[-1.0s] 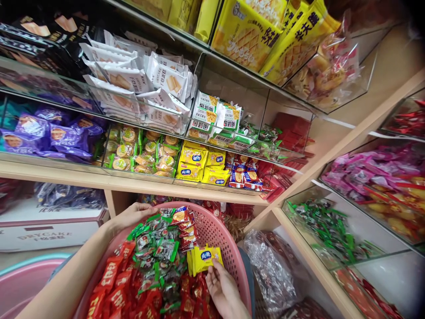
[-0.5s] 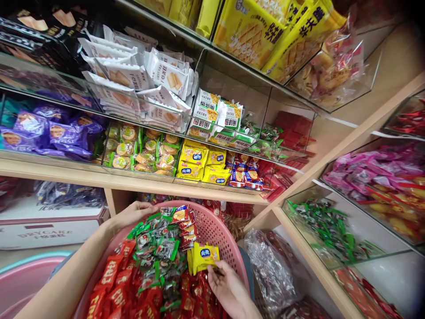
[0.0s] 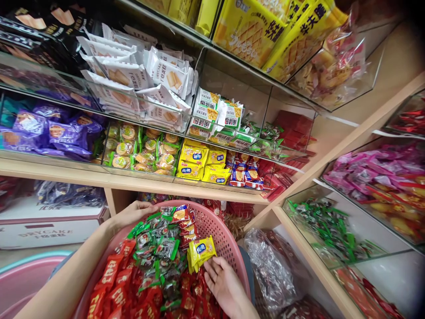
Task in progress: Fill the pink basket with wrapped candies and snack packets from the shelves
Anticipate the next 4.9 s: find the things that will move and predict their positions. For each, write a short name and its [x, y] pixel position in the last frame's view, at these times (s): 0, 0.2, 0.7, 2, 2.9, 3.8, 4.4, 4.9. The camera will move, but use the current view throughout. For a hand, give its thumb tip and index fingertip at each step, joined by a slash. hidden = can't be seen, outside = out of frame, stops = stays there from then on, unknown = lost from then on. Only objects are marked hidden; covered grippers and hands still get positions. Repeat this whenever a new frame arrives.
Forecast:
pink plastic basket: [167, 269] [168, 270] [167, 270] [168, 269] [170, 261] [171, 255] stops
right hand: [215, 257]/[214, 258] [213, 258]/[212, 260] [209, 261]/[206, 260] [206, 255]/[208, 255] [207, 254]/[209, 254] [205, 161]/[204, 166] [207, 160]/[205, 163] [207, 153]/[208, 158]

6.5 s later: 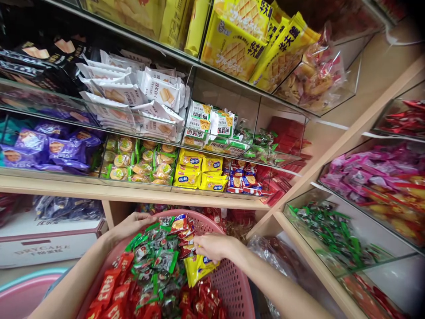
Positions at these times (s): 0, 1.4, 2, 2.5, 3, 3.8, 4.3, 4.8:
pink plastic basket: [167, 277] [167, 281] [168, 283] [170, 269] [172, 268] [171, 267] [172, 269] [170, 281]
yellow snack packet with blue logo: [206, 261] [198, 264] [196, 263] [198, 262] [200, 259] stops
yellow snack packet with blue logo: [191, 159] [191, 159] [191, 159] [191, 159] [189, 159] [187, 160] [197, 162] [202, 221]
right hand: [201, 252]/[200, 255] [204, 271]/[194, 251] [203, 278]/[184, 252] [198, 292]/[188, 241] [187, 151]/[186, 157] [187, 148]/[187, 154] [194, 165]/[195, 173] [212, 229]/[211, 230]

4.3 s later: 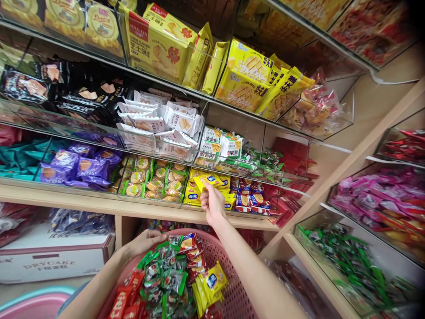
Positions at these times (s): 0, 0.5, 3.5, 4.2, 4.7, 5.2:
pink plastic basket: [181, 293] [179, 307] hidden hidden [179, 301] [179, 304]
yellow snack packet with blue logo: [208, 181] [212, 241] [222, 275] stops
yellow snack packet with blue logo: [224, 183] [224, 183] [220, 183] [219, 186] [225, 193] [228, 263]
right hand: [206, 183]/[207, 192] [223, 250]/[222, 251] [226, 191]/[218, 178] [227, 187]/[216, 175] [233, 198]/[228, 192] [234, 257]/[239, 244]

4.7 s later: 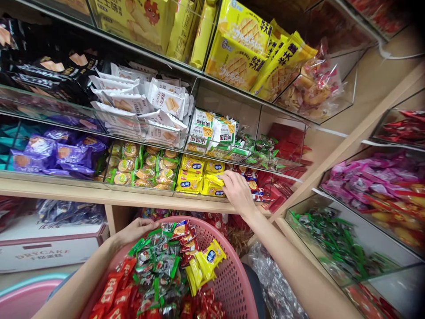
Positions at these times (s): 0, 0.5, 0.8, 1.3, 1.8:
yellow snack packet with blue logo: [216, 180] [220, 247] [212, 249] stops
right hand: [225, 184]/[220, 178] [225, 241]/[231, 229] [217, 245]/[221, 238] [218, 247]/[221, 239] [217, 251]/[218, 245]

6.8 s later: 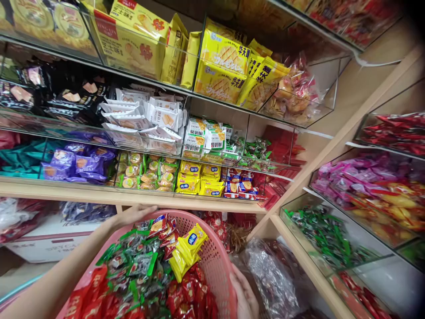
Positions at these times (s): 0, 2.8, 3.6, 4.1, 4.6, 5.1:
pink plastic basket: [154, 278] [166, 247] [164, 270] [160, 276] stops
bunch of white and green cracker packets: [215, 138] [218, 139] [227, 214] [205, 286] [201, 283] [200, 279]
right hand: [234, 274]/[230, 268] [222, 145]/[219, 132] [234, 207]/[225, 205] [208, 283]/[206, 268] [201, 284]/[203, 267] [203, 281]/[203, 259]

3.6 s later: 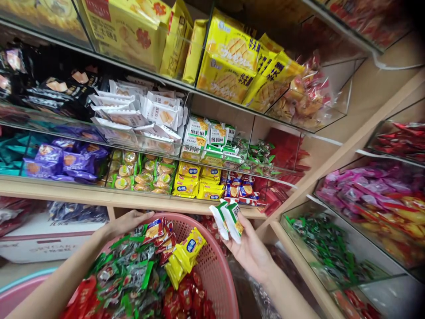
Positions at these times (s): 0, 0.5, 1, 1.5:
pink plastic basket: [157, 280] [151, 288] stops
bunch of white and green cracker packets: [227, 221] [201, 301] [196, 294] [195, 289]
right hand: [235, 215]/[226, 212] [204, 300]/[203, 280] [196, 298]/[199, 278] [198, 293]/[199, 267]

